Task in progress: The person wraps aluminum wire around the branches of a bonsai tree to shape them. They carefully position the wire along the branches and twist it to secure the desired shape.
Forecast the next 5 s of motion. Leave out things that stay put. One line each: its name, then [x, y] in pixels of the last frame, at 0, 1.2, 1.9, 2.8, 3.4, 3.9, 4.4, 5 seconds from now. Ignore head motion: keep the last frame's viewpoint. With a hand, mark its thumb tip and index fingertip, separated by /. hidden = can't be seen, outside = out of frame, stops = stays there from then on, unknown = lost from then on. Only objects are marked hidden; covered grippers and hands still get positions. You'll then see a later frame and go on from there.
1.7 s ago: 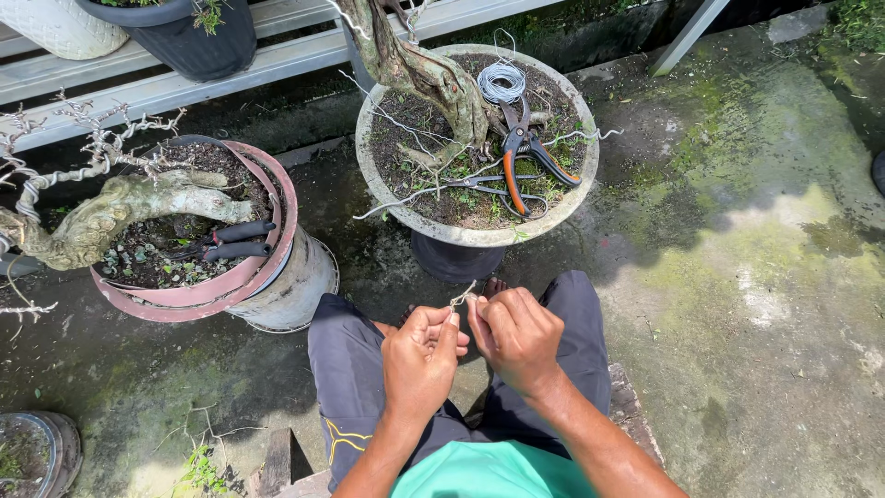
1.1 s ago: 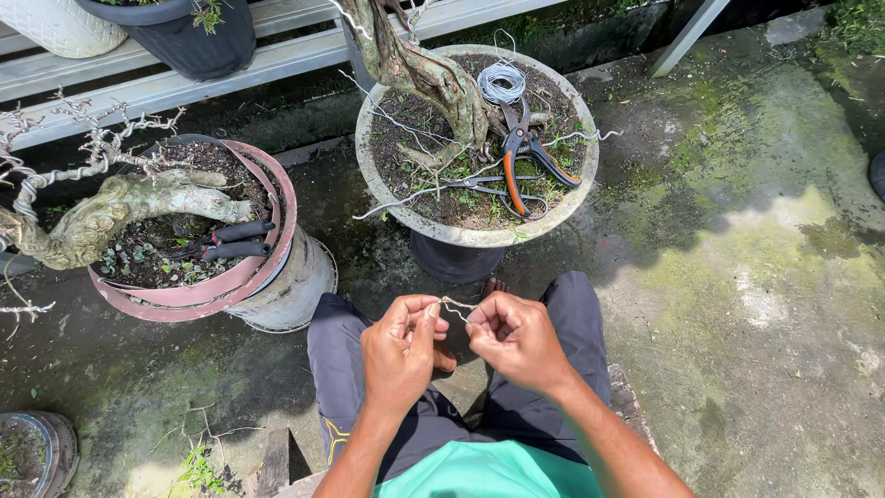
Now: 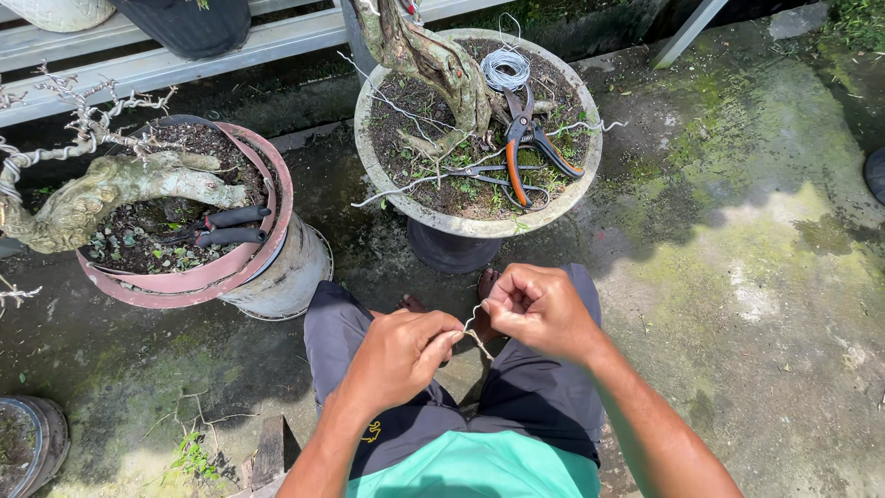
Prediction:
short kinked wire piece: [473, 315] [463, 291] [460, 310] [464, 302] [454, 302] [460, 304] [466, 335] [481, 349]
small bare twig: [478, 342] [459, 278] [460, 287] [464, 288] [456, 281] [466, 294] [464, 331] [454, 321]
left hand: [458, 334]/[458, 338] [440, 317]/[436, 303] [433, 298]/[435, 299] [429, 298]/[430, 297] [419, 282]/[423, 289] [437, 305]/[440, 305] [457, 336]/[462, 334] [477, 365]/[474, 363]
right hand: [492, 305]/[507, 312] [485, 294]/[501, 307] [480, 335]/[491, 336] [485, 317]/[504, 331] [481, 324]/[485, 334] [481, 323]/[468, 317] [478, 338]/[461, 339] [490, 338]/[485, 338]

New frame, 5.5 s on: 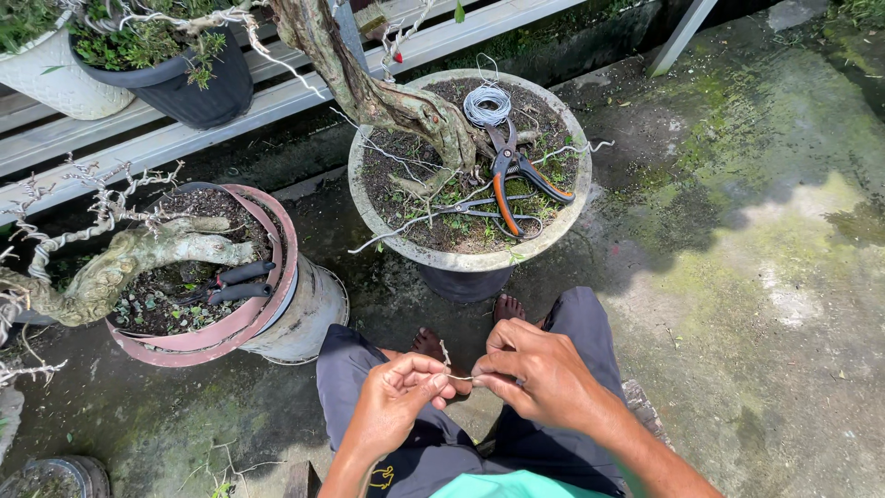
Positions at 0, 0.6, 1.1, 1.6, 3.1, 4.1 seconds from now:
long wavy aluminum wire: [376, 149] [376, 149] [376, 149] [376, 149] hidden [433, 322]
left hand: [445, 379]/[447, 377] [469, 407]/[471, 399] [445, 384]/[445, 383] [450, 370]/[464, 359] [386, 185]/[400, 184] [425, 326]/[426, 316]
right hand: [479, 378]/[479, 376] [471, 364]/[476, 363] [477, 380]/[482, 381] [483, 377]/[486, 380] [500, 261]/[500, 253] [507, 331]/[499, 325]

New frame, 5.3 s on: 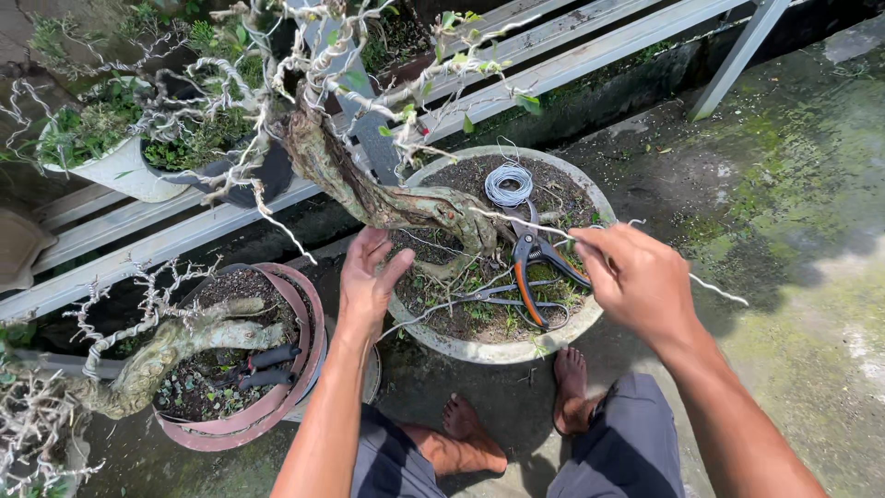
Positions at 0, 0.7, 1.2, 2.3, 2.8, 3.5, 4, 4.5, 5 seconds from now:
long wavy aluminum wire: [608, 252] [592, 140] [531, 147] [543, 188] [549, 188] [512, 152] [507, 156] [504, 154] [512, 199]
left hand: [413, 251]/[375, 230] [425, 226]/[400, 195] [429, 215]/[399, 185] [424, 234]/[405, 189] [420, 220]/[396, 184] [435, 222]/[407, 179] [427, 222]/[392, 184] [427, 212]/[380, 182] [433, 210]/[399, 194]
right hand: [581, 249]/[574, 238] [514, 169]/[509, 170] [491, 163]/[479, 167] [503, 180]/[501, 181] [505, 187]/[506, 185] [454, 164]/[451, 166] [444, 182]/[438, 180] [451, 179]/[446, 175] [451, 205]/[452, 193]

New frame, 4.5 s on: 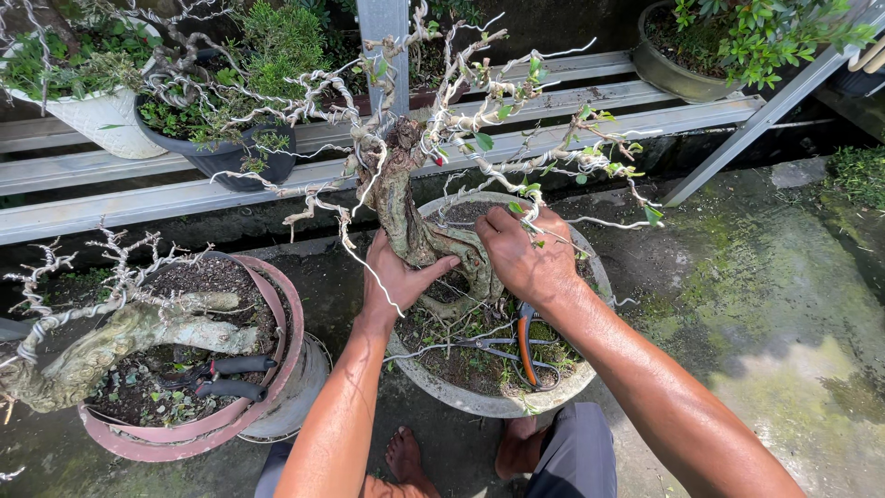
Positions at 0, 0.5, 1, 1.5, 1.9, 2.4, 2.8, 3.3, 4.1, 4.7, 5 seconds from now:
long wavy aluminum wire: [553, 225] [552, 270] [552, 276] [547, 284] [540, 287] [539, 279] [496, 286] [508, 252] [518, 261] [451, 201] [459, 169]
left hand: [459, 258]/[413, 214] [462, 256]/[427, 230] [462, 256]/[396, 218] [462, 253]/[400, 223] [455, 262]/[396, 234] [455, 258]/[392, 231] [451, 264]/[405, 230] [454, 263]/[397, 238] [454, 258]/[415, 239] [457, 253]/[420, 238] [455, 258]/[408, 242]
right hand: [490, 232]/[485, 227] [485, 257]/[485, 245] [491, 248]/[489, 245] [491, 265]/[489, 251] [507, 273]/[512, 259] [507, 253]/[512, 260] [476, 298]/[483, 293] [515, 253]/[501, 244] [507, 270]/[506, 266] [482, 187]/[478, 182] [453, 180]/[461, 173]

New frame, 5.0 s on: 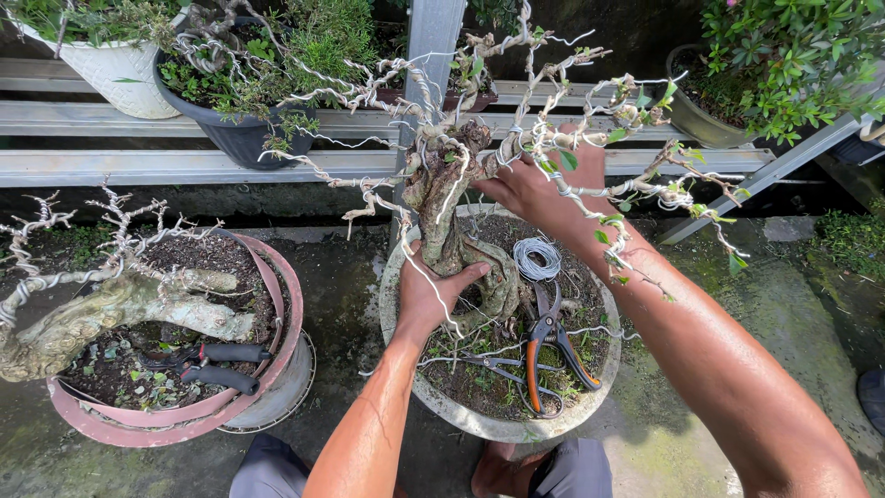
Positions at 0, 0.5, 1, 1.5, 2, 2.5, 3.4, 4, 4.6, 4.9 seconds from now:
long wavy aluminum wire: [495, 180] [572, 110] [598, 100] [600, 111] [521, 208] [527, 259] [512, 246] [501, 210] [538, 139] [538, 188]
left hand: [482, 271]/[431, 246] [485, 263]/[412, 242] [484, 266]/[419, 243] [479, 270]/[412, 246] [485, 273]/[439, 241] [487, 272]/[436, 243] [490, 265]/[454, 255] [476, 269]/[448, 259] stops
right hand: [487, 190]/[496, 184] [581, 143]/[531, 132] [543, 131]/[525, 130] [517, 153]/[508, 155] [522, 208]/[501, 209] [547, 271]/[536, 272] [533, 287]/[515, 253] [513, 247]/[514, 226] [514, 158]/[558, 146] [537, 208]/[544, 184]

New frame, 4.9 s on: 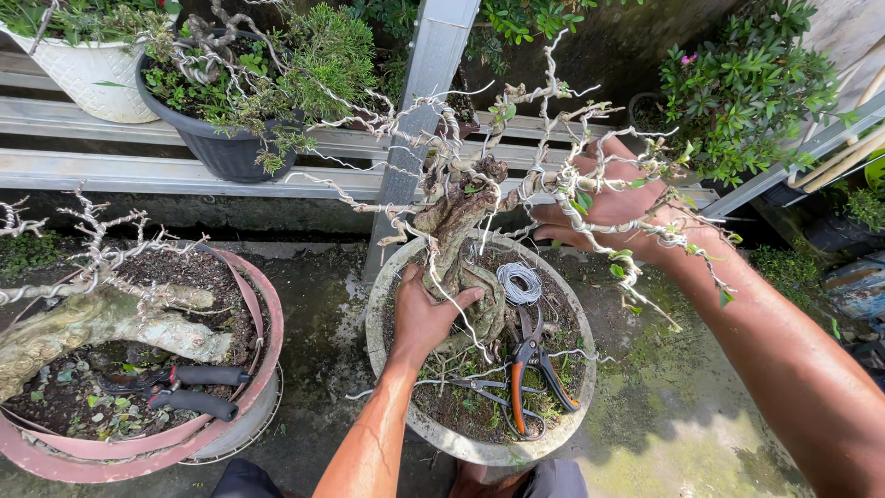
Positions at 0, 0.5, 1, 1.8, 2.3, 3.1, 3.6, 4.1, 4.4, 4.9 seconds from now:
long wavy aluminum wire: [536, 219] [535, 173] [565, 163] [535, 237] [508, 272] [529, 286] [541, 262] [546, 265] [550, 269] [539, 231]
left hand: [480, 291]/[443, 282] [478, 296]/[445, 273] [494, 294]/[424, 265] [479, 294]/[404, 272] [486, 286]/[416, 266] [479, 293]/[437, 277] [483, 292]/[447, 273] [475, 327]/[432, 305] [495, 293]/[511, 242] [488, 257]/[500, 232]
right hand: [536, 236]/[542, 215] [516, 179]/[519, 162] [503, 197]/[505, 189] [518, 233]/[509, 233] [513, 279]/[522, 293] [541, 292]/[535, 295] [546, 274]/[555, 295] [552, 272]/[552, 270] [555, 276]/[552, 270] [559, 254]/[566, 254]

